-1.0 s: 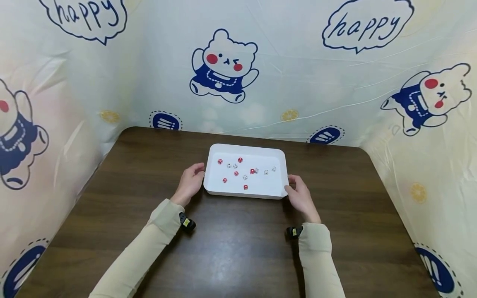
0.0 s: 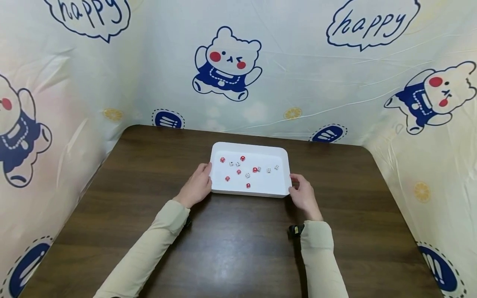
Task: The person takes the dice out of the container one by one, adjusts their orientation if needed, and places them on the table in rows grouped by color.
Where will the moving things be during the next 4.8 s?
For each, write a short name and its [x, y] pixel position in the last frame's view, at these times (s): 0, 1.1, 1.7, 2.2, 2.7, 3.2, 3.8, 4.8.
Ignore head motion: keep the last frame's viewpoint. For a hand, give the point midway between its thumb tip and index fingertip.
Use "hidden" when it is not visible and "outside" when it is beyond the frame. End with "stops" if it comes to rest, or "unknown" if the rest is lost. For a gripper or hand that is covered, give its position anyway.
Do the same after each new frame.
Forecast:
white die: [232, 164] [232, 164] [232, 164] [232, 164] [231, 164] [232, 165] [234, 166] [224, 198]
right hand: [284, 180] [244, 163] [227, 164] [224, 165] [224, 166] [224, 167] [226, 169] [217, 200]

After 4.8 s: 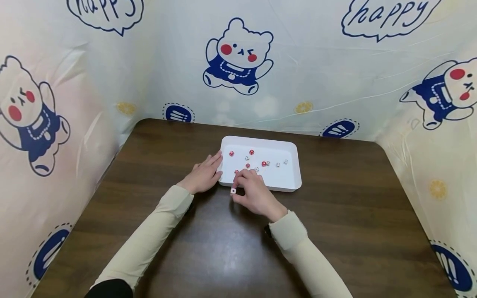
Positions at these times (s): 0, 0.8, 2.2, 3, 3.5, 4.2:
white die: [233, 191] [225, 208] [224, 204] stops
right hand: [226, 194] [218, 210] [217, 206] [241, 166] [240, 161] [240, 159]

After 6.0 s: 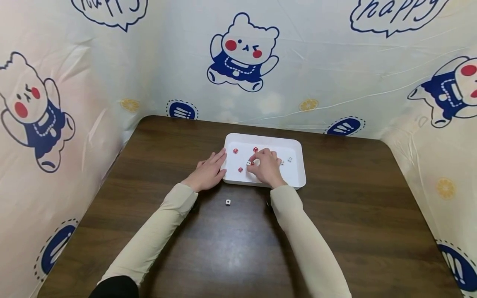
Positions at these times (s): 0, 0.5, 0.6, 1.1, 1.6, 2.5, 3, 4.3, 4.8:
white die: [249, 163] [247, 172] [247, 175] [246, 185] [245, 200] [242, 203] stops
right hand: [242, 165] [240, 175] [240, 177] [239, 188] [239, 202] stops

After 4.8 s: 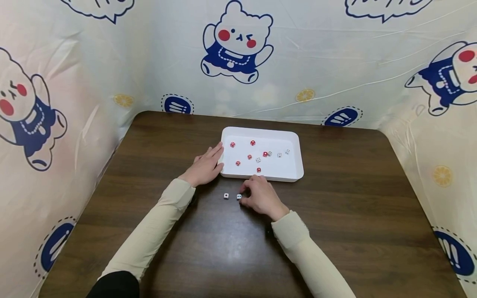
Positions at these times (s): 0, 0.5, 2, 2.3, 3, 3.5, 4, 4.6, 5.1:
right hand: [235, 197] [247, 176] [253, 163] stops

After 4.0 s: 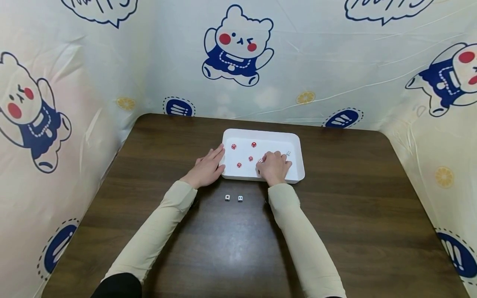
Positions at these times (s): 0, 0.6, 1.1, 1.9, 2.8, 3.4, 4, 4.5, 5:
white die: [260, 161] [262, 160] [261, 160] [255, 166] [255, 185] [255, 195] [253, 198] stops
right hand: [255, 165] [255, 162] [254, 162] [249, 169] [248, 188] [250, 198] [248, 201] stops

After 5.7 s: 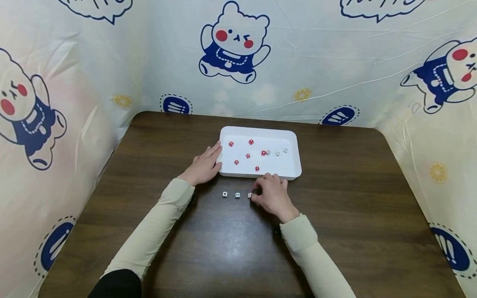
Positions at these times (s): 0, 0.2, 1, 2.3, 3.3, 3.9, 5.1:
right hand: [246, 194] [248, 190] [261, 160] [260, 154] [261, 155] [261, 155] [264, 156]

